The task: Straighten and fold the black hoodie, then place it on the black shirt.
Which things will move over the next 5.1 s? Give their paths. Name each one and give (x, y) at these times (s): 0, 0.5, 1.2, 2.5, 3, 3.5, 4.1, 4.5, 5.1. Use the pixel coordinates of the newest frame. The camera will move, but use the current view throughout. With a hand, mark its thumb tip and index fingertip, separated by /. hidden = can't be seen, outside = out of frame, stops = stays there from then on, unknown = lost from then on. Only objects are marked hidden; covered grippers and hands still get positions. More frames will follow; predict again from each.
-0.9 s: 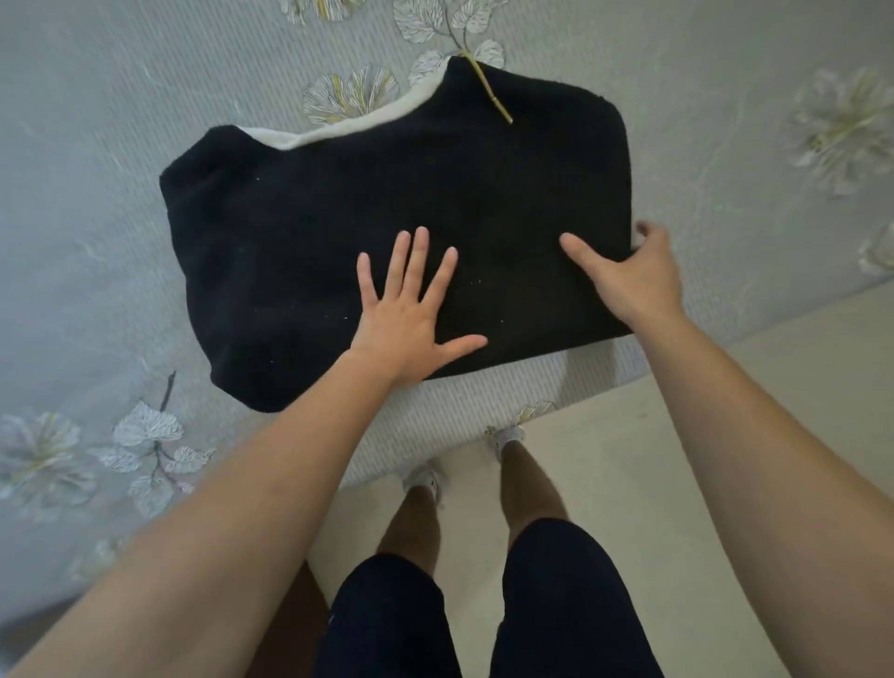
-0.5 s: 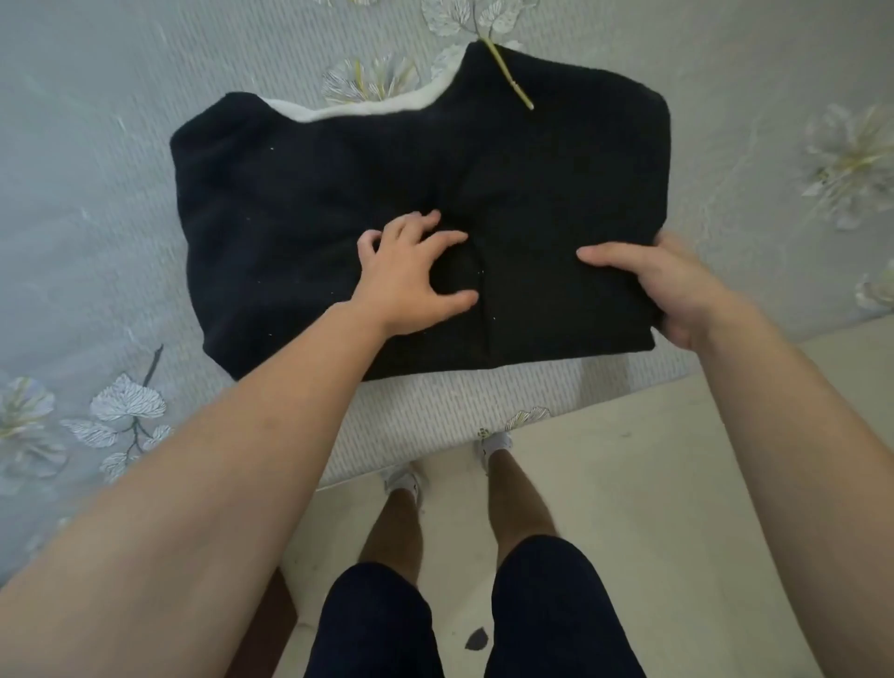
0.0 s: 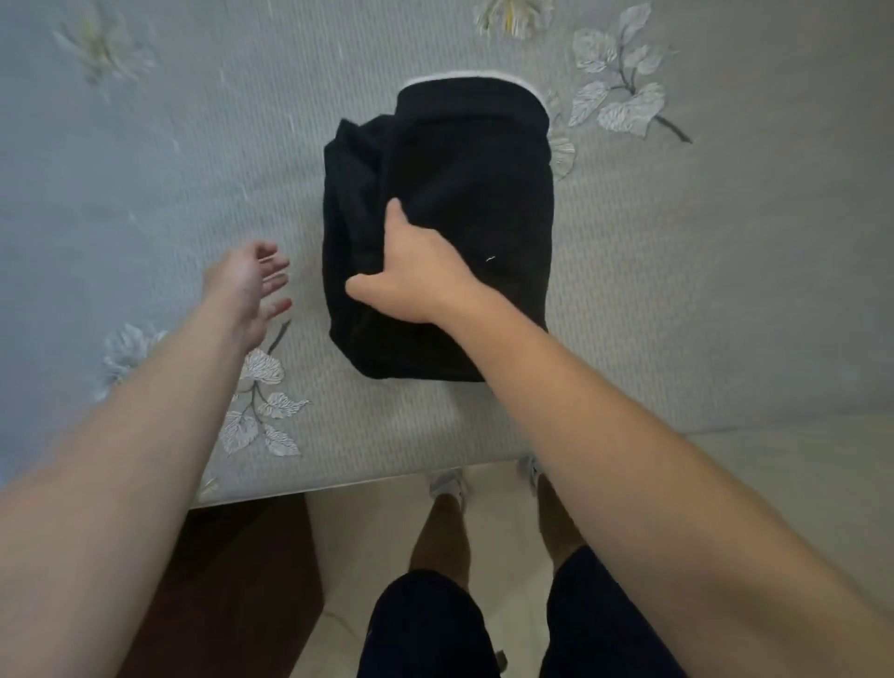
black hoodie with white lining: (440, 231) (434, 233) (409, 246) (409, 262) (465, 216) hidden hidden hidden hidden
left hand: (267, 248)/(284, 251) (395, 197)/(401, 163) (316, 228)/(317, 240) (374, 258)/(326, 228) (365, 157)/(348, 91) unknown
right hand: (351, 279)/(401, 190) (428, 324)/(397, 301) (416, 279)/(452, 200) (426, 255)/(472, 187) (527, 167)/(550, 51) unknown

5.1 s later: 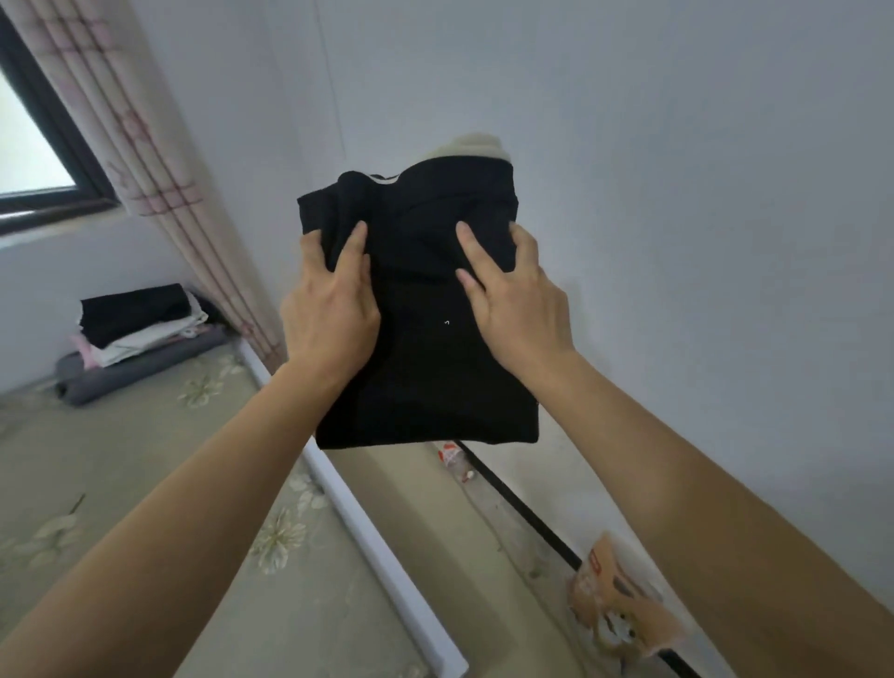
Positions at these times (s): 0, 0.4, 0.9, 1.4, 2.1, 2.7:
black hoodie with white lining: (419, 299) (332, 260) (277, 237) (181, 217) (105, 276) (116, 284)
left hand: (366, 259)/(356, 219) (278, 239)/(262, 218) (234, 222)/(219, 210) (138, 208)/(119, 198) (73, 280)/(54, 291) (98, 287)/(71, 289)
right hand: (463, 273)/(466, 222) (349, 233)/(345, 194) (283, 216)/(277, 189) (194, 211)/(188, 176) (111, 262)/(102, 255) (128, 287)/(117, 276)

